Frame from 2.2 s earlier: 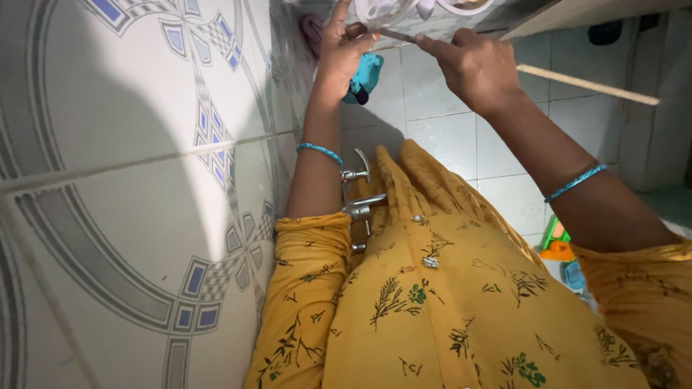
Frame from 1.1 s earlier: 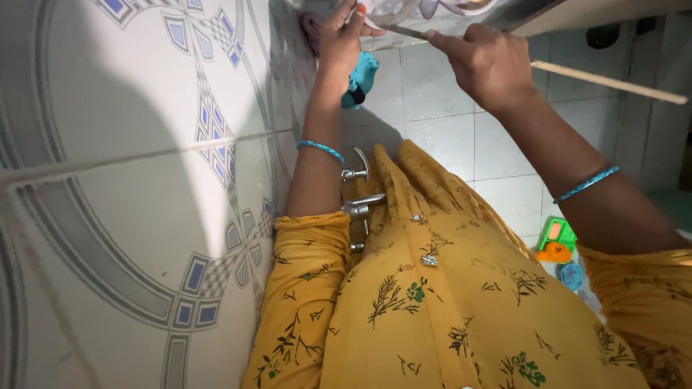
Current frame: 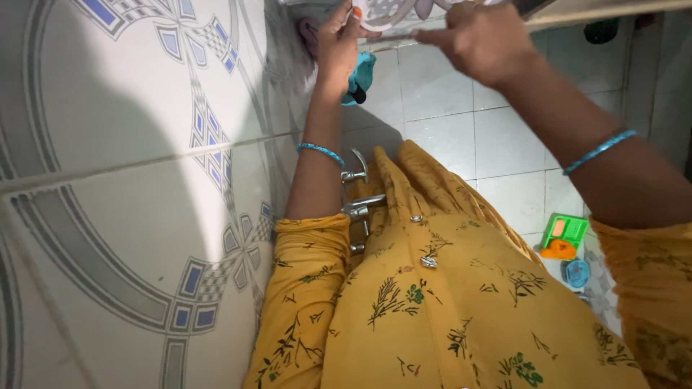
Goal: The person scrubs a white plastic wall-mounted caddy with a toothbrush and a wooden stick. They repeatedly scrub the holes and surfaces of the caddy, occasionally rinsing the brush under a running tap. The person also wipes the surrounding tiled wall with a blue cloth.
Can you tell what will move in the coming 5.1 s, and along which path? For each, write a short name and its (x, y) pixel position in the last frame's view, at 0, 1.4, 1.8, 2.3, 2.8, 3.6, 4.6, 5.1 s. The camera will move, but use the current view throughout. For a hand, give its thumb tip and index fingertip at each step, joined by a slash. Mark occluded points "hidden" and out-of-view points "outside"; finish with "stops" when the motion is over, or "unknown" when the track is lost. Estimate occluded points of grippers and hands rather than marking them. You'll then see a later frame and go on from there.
long wooden stick with metal tip: (534, 24) (620, 50) outside outside outside outside (615, 75) outside
left hand: (356, 12)/outside outside (400, 5)/outside (408, 1)/outside (407, 4)/outside (410, 4)/outside stops
right hand: (441, 31)/(426, 30) (471, 17)/outside (467, 13)/outside (463, 14)/outside (462, 14)/outside (468, 14)/outside (477, 11)/outside (461, 2)/outside

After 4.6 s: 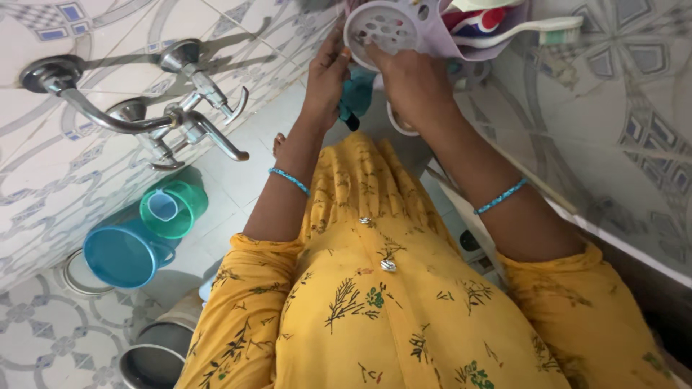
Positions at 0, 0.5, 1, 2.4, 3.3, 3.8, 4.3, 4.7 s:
long wooden stick with metal tip: (495, 147) (364, 22) (366, 26) (370, 18) (369, 19) (367, 25) stops
right hand: (392, 72)/(368, 46) (381, 61)/(369, 26) (380, 62)/(368, 31) (383, 70)/(373, 25) (381, 70)/(378, 31) (387, 73)/(379, 32) (385, 73)/(378, 33) (382, 66)/(379, 33)

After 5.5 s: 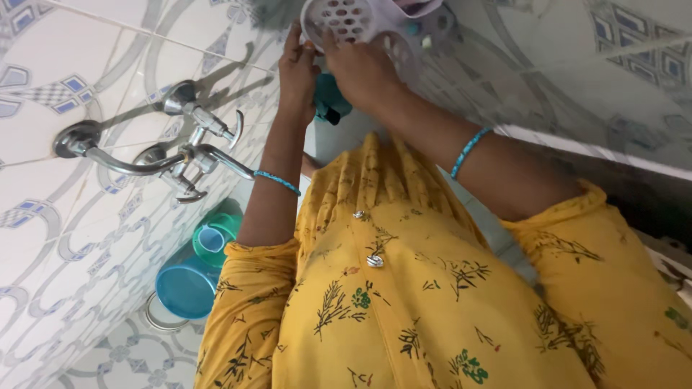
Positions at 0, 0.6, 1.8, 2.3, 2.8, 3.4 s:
long wooden stick with metal tip: (320, 25) (322, 17) (516, 30) (506, 48) (533, 19) outside
left hand: (310, 46)/(301, 21) (311, 43)/(302, 18) (332, 48)/(329, 29) (336, 43)/(324, 26) (335, 40)/(323, 24) (336, 36)/(323, 22)
right hand: (341, 65)/(330, 27) (347, 57)/(334, 17) (392, 56)/(379, 46) (392, 54)/(361, 36) (412, 37)/(388, 17) (407, 24)/(384, 17)

